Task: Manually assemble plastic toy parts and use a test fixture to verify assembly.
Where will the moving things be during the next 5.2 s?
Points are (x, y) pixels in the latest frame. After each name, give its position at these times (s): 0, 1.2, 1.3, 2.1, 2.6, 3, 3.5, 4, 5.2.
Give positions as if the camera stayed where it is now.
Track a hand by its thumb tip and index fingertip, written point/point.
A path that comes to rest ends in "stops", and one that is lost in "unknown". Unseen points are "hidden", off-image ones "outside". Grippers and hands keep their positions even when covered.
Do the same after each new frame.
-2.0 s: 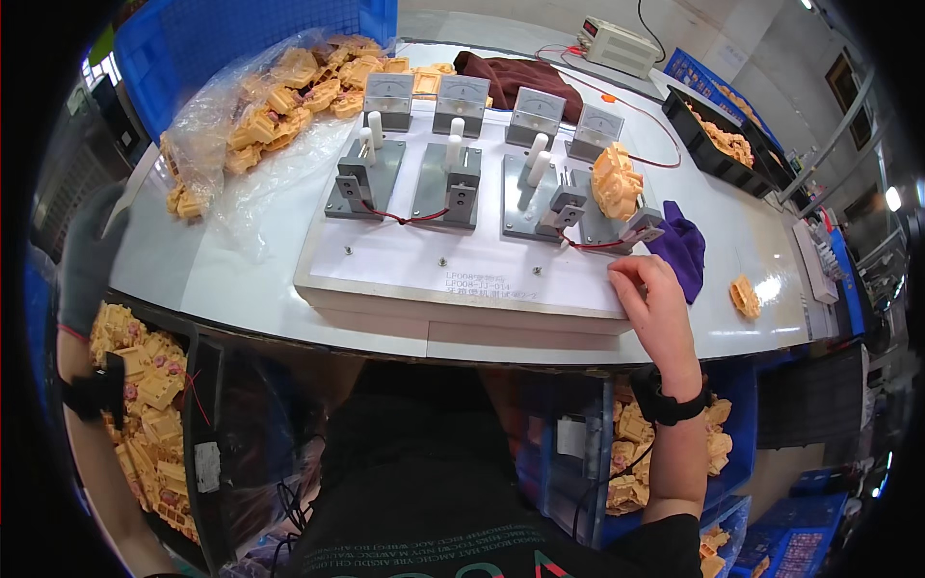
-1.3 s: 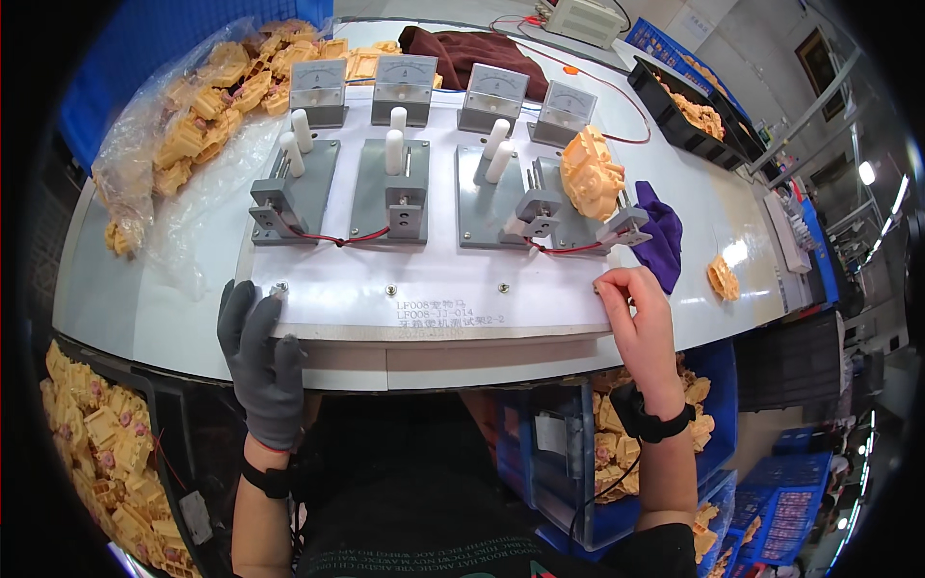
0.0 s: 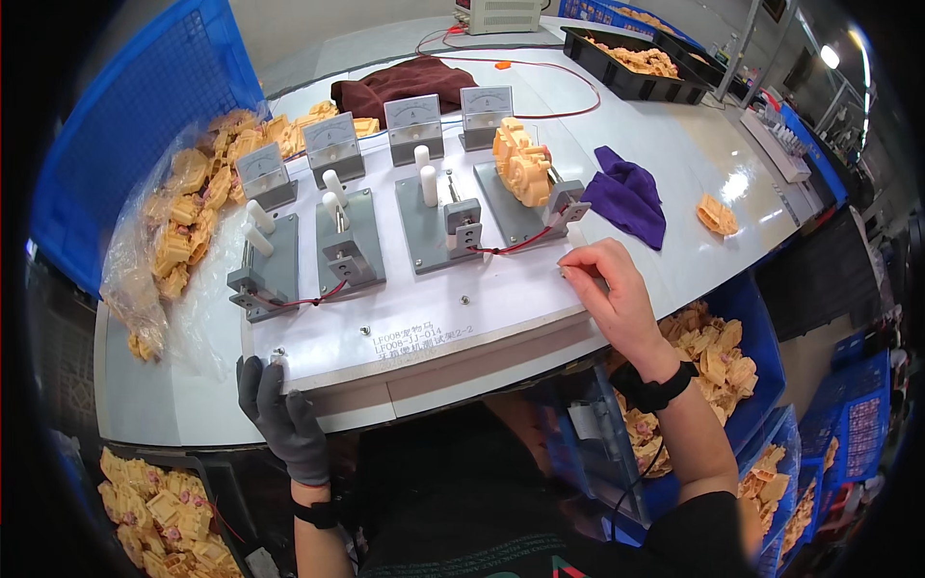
beige plastic toy gearbox: (522, 162) (522, 162) (522, 162) (522, 162) (522, 162) (522, 162) (522, 162) (514, 185) hidden

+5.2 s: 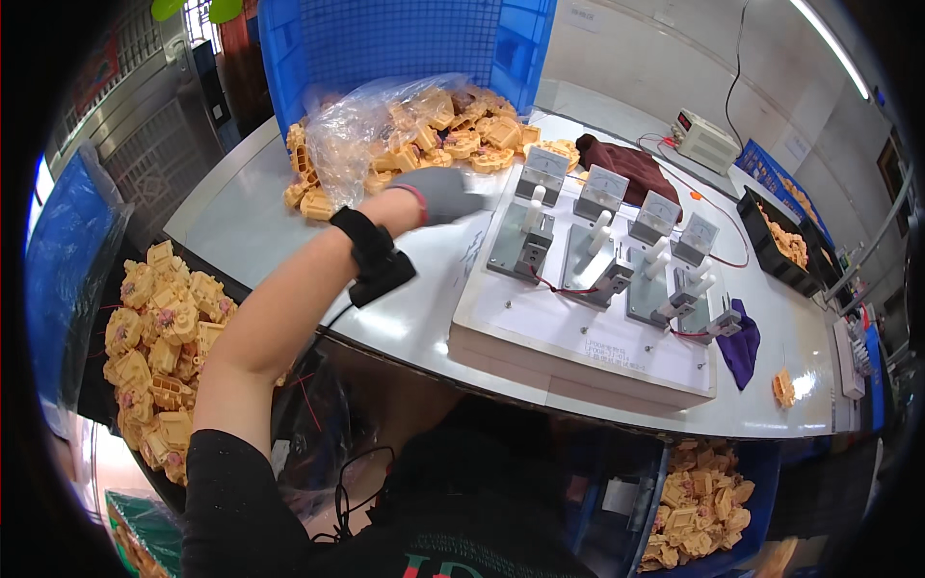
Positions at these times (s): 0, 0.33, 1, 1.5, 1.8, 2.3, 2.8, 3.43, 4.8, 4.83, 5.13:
beige plastic toy gearbox: hidden hidden (430, 141) (492, 279) (504, 253) (442, 215) (517, 166) (551, 220) (549, 206) stops
beige plastic toy gearbox: hidden (436, 172) (436, 172) (436, 172) (436, 172) (436, 172) (436, 172) (436, 172) (442, 213) (438, 202) (454, 134)
left hand: (487, 206)/(460, 199) (418, 149)/(388, 159) (420, 158)/(425, 127) (450, 291)/(474, 242) (478, 274)/(479, 209) (417, 179)/(453, 210) (518, 155)/(504, 132) (563, 224)/(563, 191) (452, 206)/(429, 184) (450, 199)/(427, 181) (415, 120)/(423, 122)
right hand: (782, 551)/(786, 553) outside (742, 451)/(747, 440) (513, 316)/(525, 259) (509, 310)/(520, 264) (532, 279)/(547, 247) (507, 298)/(523, 262) (505, 305)/(525, 262) (516, 301)/(521, 294) (516, 301)/(522, 294) (534, 298)/(545, 287)

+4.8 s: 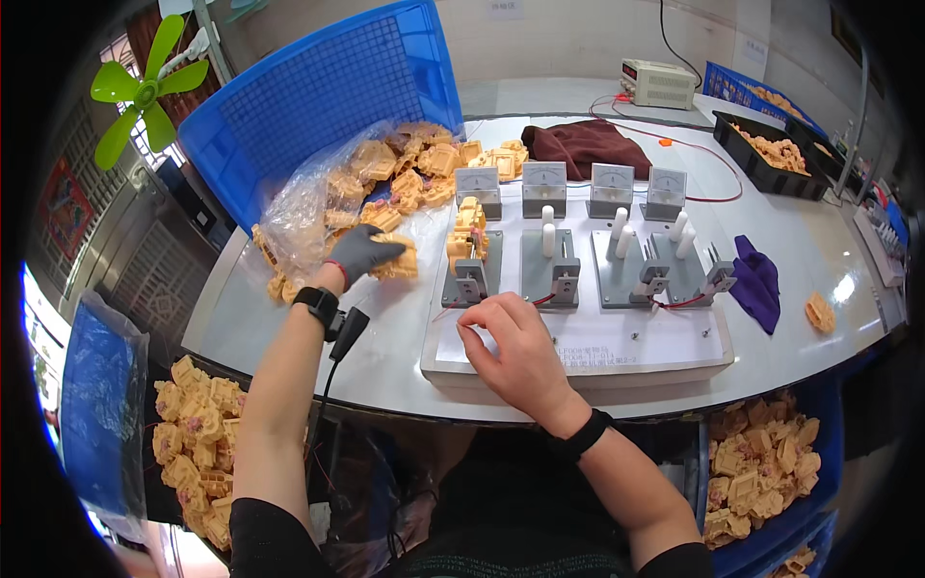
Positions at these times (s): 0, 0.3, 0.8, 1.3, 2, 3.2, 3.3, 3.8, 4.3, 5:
beige plastic toy gearbox: (392, 256) (362, 200) (456, 165) (506, 195) (500, 173) (539, 244) (549, 238) (546, 229) stops
beige plastic toy gearbox: hidden hidden hidden hidden hidden hidden hidden hidden (392, 202) (374, 225)
left hand: (403, 249)/(382, 237) (327, 200)/(342, 195) (426, 159)/(444, 156) (452, 184)/(490, 179) (453, 201)/(473, 169) (521, 247)/(591, 221) (525, 245)/(603, 212) (447, 219)/(476, 150) (381, 234)/(382, 204) (362, 230)/(365, 199)
right hand: (469, 333)/(470, 326) (480, 327)/(484, 314) (549, 305)/(570, 269) unknown

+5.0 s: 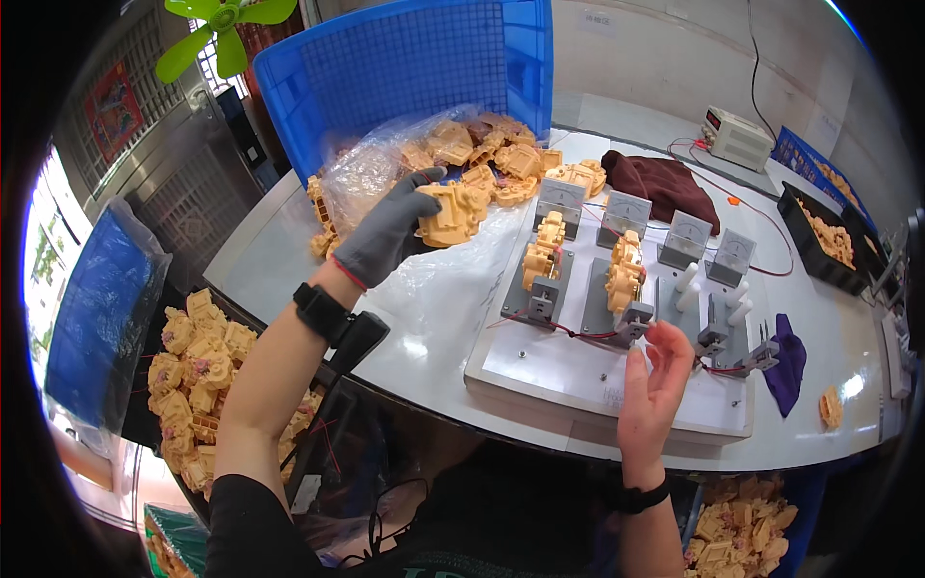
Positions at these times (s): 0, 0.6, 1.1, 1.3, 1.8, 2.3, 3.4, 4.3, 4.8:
beige plastic toy gearbox: (451, 212) (618, 348) (683, 360) (654, 375) (666, 219) (658, 211) (691, 291) stops
left hand: (438, 214)/(445, 183) (587, 322)/(605, 279) (677, 388)/(668, 300) (636, 349)/(640, 310) (654, 171)/(678, 192) (667, 180)/(667, 191) (556, 349)/(576, 283) (407, 372)/(402, 344) (408, 367)/(411, 346)
right hand: (631, 354)/(658, 324) (668, 380)/(667, 326) (655, 414)/(713, 387) (675, 432)/(721, 401) (690, 352)/(704, 331) (686, 362)/(697, 351) (707, 356)/(726, 337) (773, 288)/(772, 261) (659, 182)/(648, 154)

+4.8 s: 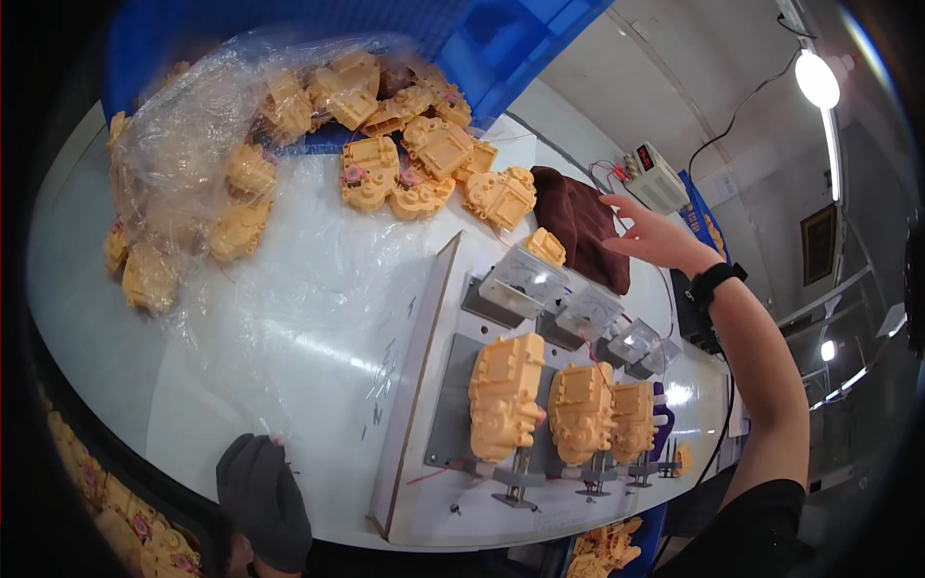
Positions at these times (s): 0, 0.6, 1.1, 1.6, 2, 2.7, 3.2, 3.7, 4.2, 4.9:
maroon cloth: (581, 227) (578, 236) (510, 199) (585, 123) (629, 181) (586, 232) stops
beige plastic toy gearbox: (500, 197) (500, 197) (440, 208) (377, 294) stops
beige plastic toy gearbox: hidden hidden hidden (491, 227) (491, 227) (491, 227) (491, 227) (518, 243) (532, 222) (405, 227)
beige plastic toy gearbox: (476, 159) (476, 159) (476, 159) (476, 159) (476, 159) (455, 154) (451, 187) stops
beige plastic toy gearbox: (438, 146) (438, 146) (438, 146) (438, 146) (438, 146) (421, 143) (418, 158) (418, 158) (418, 158) hidden
right hand: (612, 243)/(606, 198) (548, 221)/(537, 200) (478, 168)/(454, 133) (719, 72)/(710, 40) (730, 150)/(727, 129) (471, 167)/(471, 151) (506, 235)/(518, 204) (525, 259)/(523, 248) (525, 222)/(519, 207) (389, 207)/(362, 199)

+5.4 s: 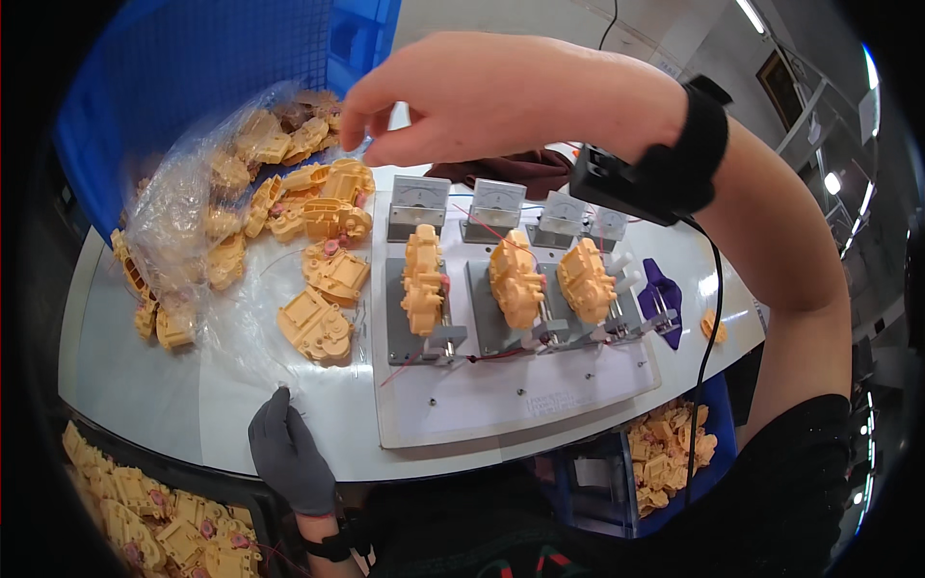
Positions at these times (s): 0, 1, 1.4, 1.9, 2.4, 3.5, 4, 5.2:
beige plastic toy gearbox: (315, 325) (315, 325) (315, 323) (265, 292) (513, 336) (615, 242) (613, 227) hidden
left hand: (287, 415)/(282, 392) (265, 403)/(259, 382) (317, 344)/(288, 290) (269, 301)/(252, 289) (512, 365)/(494, 280) (626, 193)/(629, 213) (647, 214)/(617, 199) (622, 290)/(618, 274)
right hand: (374, 153)/(358, 134) (706, 348)/(697, 340) (670, 359)/(661, 353) (656, 359)/(648, 353) (641, 406)/(650, 364) (649, 318)/(654, 308) (652, 324)/(642, 328) (669, 322)/(652, 326)

